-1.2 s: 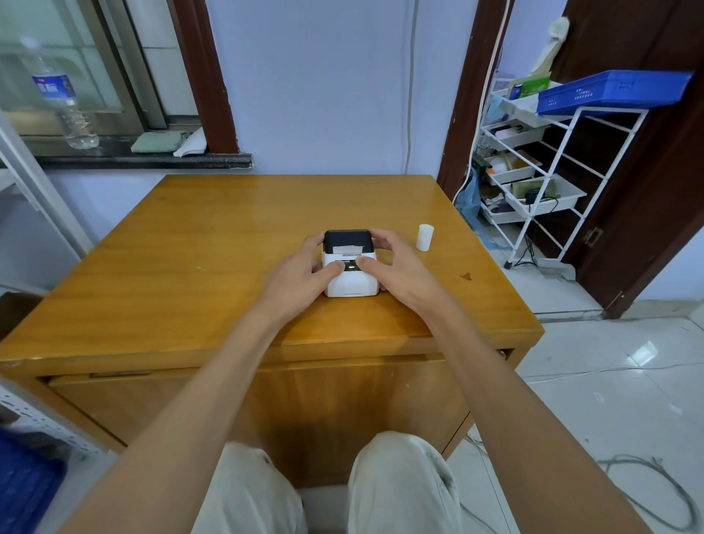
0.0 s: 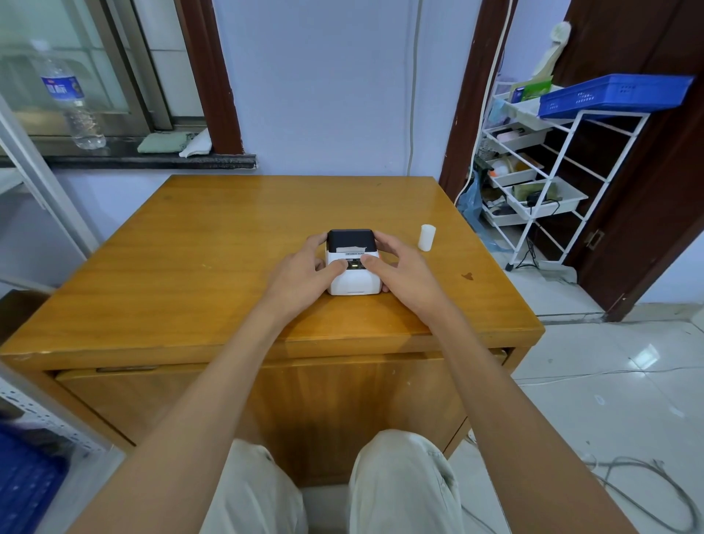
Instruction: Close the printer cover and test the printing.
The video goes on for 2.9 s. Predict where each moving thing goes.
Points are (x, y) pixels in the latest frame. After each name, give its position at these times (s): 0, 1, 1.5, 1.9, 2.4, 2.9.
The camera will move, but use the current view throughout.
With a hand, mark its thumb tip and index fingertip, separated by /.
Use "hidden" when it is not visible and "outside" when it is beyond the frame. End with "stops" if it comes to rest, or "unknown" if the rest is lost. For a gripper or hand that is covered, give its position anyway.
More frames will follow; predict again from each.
left hand: (341, 257)/(326, 231) (340, 258)/(326, 232) (341, 257)/(328, 232) (341, 257)/(328, 232) (340, 257)/(327, 231) (341, 260)/(321, 244)
right hand: (362, 253)/(370, 229) (363, 253)/(371, 230) (363, 254)/(370, 230) (362, 254)/(371, 231) (362, 253)/(371, 230) (363, 254)/(373, 246)

